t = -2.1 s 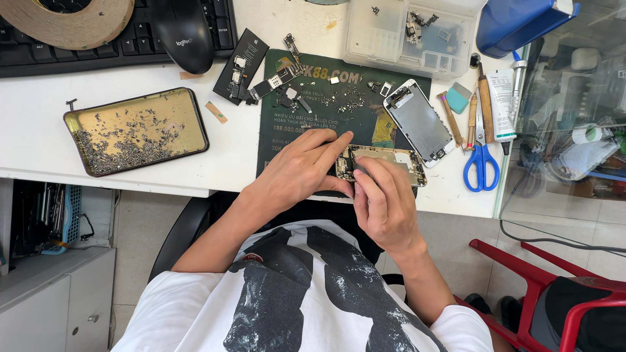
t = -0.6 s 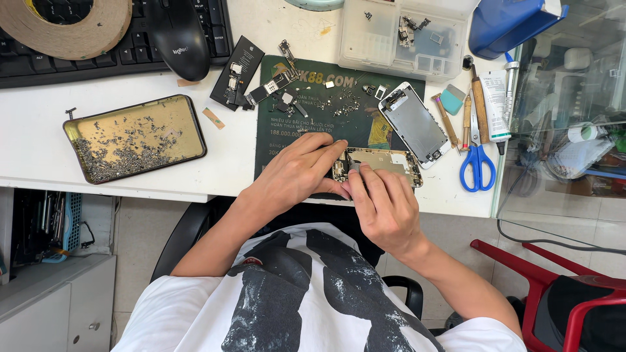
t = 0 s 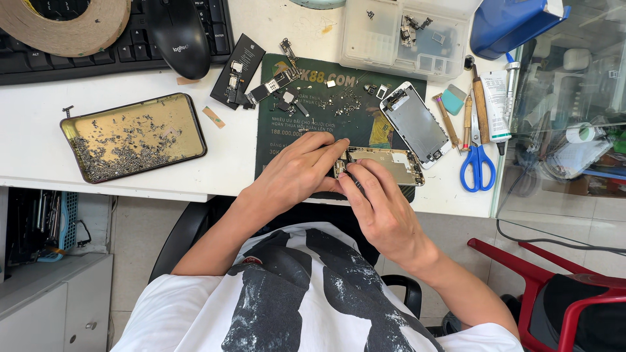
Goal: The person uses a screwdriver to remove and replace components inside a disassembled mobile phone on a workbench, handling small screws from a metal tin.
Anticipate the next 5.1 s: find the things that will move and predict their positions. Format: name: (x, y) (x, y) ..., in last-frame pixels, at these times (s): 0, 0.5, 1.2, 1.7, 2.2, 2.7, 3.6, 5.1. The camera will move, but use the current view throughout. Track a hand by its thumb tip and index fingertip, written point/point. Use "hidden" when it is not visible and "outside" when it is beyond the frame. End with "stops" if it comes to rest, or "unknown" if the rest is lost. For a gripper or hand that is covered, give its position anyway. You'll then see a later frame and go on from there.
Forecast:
silver precision screwdriver: (354, 178) (358, 167) (355, 164) (356, 167) (353, 171) (359, 175) (355, 173) (351, 181)
right hand: (337, 180)/(340, 173) (359, 177)/(356, 167) (348, 175)/(346, 166) (349, 177)/(351, 171) (342, 183)/(345, 175) (336, 181)/(346, 166) (338, 181)/(345, 171) (335, 184)/(331, 173)

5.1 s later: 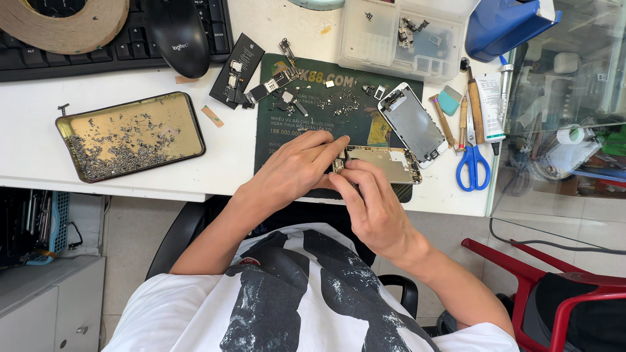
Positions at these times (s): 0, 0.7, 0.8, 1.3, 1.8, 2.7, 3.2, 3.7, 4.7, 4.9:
silver precision screwdriver: (350, 180) (355, 179) (358, 173) (360, 179) (360, 187) (380, 180) (391, 176) (391, 177) (413, 169) (432, 166)
opened phone chassis: (377, 164) (377, 164) (377, 165) (377, 169) (378, 171) (379, 168) (372, 172) (372, 174) (385, 175) (385, 175)
left hand: (344, 185)/(343, 142) (342, 187)/(344, 141) (343, 188)/(346, 141) (340, 191)/(346, 143) (337, 190)/(346, 143) (343, 186)/(350, 138) (340, 198)/(348, 144) (343, 170)/(344, 167) (139, 180)/(103, 111) (141, 179)/(90, 102)
right hand: (334, 183)/(331, 172) (347, 184)/(333, 170) (352, 181)/(341, 164) (346, 185)/(348, 171) (352, 190)/(341, 176) (355, 182)/(350, 161) (388, 183)/(400, 165) (393, 179)/(401, 157) (412, 168)/(421, 152) (432, 166)/(448, 148)

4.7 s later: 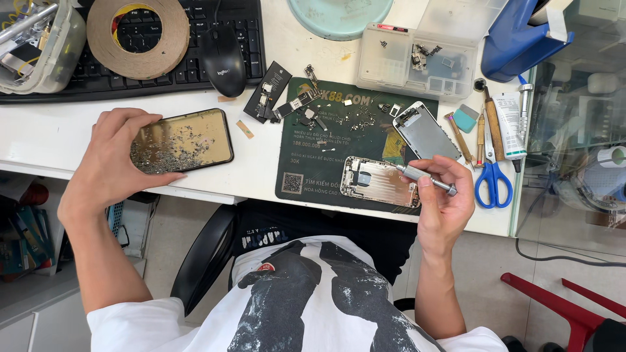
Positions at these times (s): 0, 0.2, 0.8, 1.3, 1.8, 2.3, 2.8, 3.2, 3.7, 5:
silver precision screwdriver: (423, 177) (440, 174) outside outside (542, 94) (568, 101) (476, 155) (442, 162) (472, 161) (447, 167)
gold metal tin of screws: (174, 144) (180, 141) (457, 101) (429, 103) (426, 100) stops
left hand: (183, 178)/(163, 121) (186, 175)/(156, 112) (432, 154)/(442, 27) (410, 149)/(405, 54) (409, 150)/(396, 50) (407, 151)/(393, 49) (407, 154)/(394, 58) stops
right hand: (421, 176)/(430, 162) (439, 174)/(456, 158) outside/(623, 56) (606, 88)/(606, 37) (625, 38)/(577, 70) (554, 98)/(521, 117) (450, 117)/(427, 113) (444, 117)/(405, 119) (460, 109)/(434, 115) (447, 127)/(408, 130)

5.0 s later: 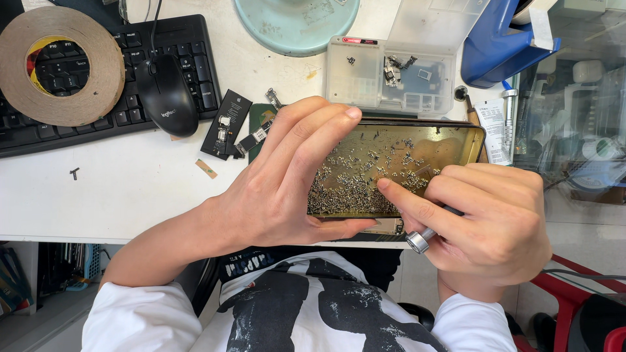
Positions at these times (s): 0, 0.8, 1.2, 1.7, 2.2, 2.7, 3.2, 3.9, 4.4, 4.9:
silver precision screwdriver: (425, 236) (450, 237) (583, 207) (478, 164) (460, 162) (475, 162) (312, 189) (307, 178) stops
gold metal tin of screws: (391, 169) (391, 169) (391, 169) (389, 168) (388, 167) (382, 170) (262, 201) (251, 204) stops
left hand: (374, 222)/(348, 121) (375, 225)/(345, 119) (378, 225)/(347, 118) (380, 225)/(345, 116) (381, 224)/(346, 116) (376, 220)/(340, 122) (272, 236)/(221, 184) (274, 217)/(253, 195) (280, 208)/(270, 203) (272, 212)/(265, 207)
right hand: (423, 184)/(378, 188) (426, 166)/(405, 182) outside/(570, 164) (421, 175)/(521, 116) (404, 176)/(492, 115) (426, 165)/(520, 111) (297, 208)/(312, 159) (291, 194)/(306, 146) stops

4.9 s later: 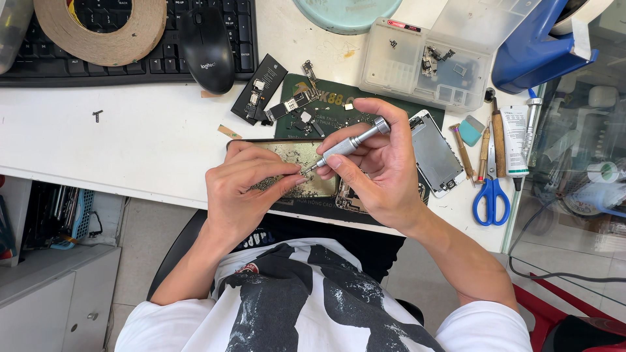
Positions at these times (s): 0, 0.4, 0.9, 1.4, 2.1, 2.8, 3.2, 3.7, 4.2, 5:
silver precision screwdriver: (349, 145) (345, 145) (356, 139) (416, 127) (473, 162) (465, 164) (464, 165) (461, 166) (477, 190) (381, 202)
gold metal tin of screws: (282, 168) (282, 168) (283, 168) (223, 160) (174, 147) stops
opened phone chassis: (356, 198) (356, 198) (356, 198) (356, 198) (356, 198) (356, 198) (356, 198) (356, 198) (356, 198) (408, 196)
left hand: (303, 176)/(298, 170) (307, 173)/(299, 171) (272, 170)/(264, 156) (215, 201)/(200, 125) (382, 180)/(388, 165) (415, 177)/(424, 178) (413, 174)/(422, 177) (413, 174)/(421, 176) (347, 222)/(371, 171) (357, 208)/(366, 157)
right hand: (330, 159)/(354, 112) (327, 159)/(349, 113) (338, 151)/(364, 107) (394, 132)/(431, 88) (469, 154)/(491, 133) (460, 156)/(480, 136) (457, 157)/(482, 138) (454, 159)/(480, 139) (459, 184)/(504, 171) (373, 204)/(378, 210)

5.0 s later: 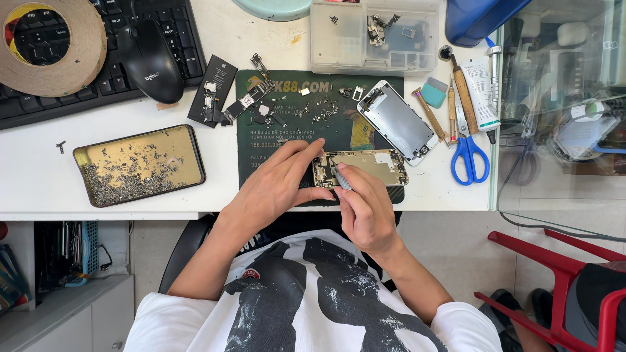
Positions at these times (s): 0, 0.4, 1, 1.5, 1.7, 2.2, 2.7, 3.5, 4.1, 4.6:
silver precision screwdriver: (343, 181) (340, 180) (336, 178) (331, 175) (333, 175) (332, 177) stops
left hand: (328, 192)/(323, 140) (327, 193)/(321, 141) (327, 195)/(323, 142) (326, 196)/(321, 144) (326, 195)/(321, 145) (324, 197)/(321, 147) (326, 196)/(323, 148) (327, 195)/(322, 150) stops
right hand: (338, 185)/(341, 190) (336, 187)/(337, 189) (333, 190)/(328, 184) (329, 191)/(324, 177) (328, 192)/(329, 179) (326, 191)/(326, 185) (323, 190)/(324, 185) (326, 184)/(327, 182) (322, 190)/(323, 181) (321, 189)/(321, 186)

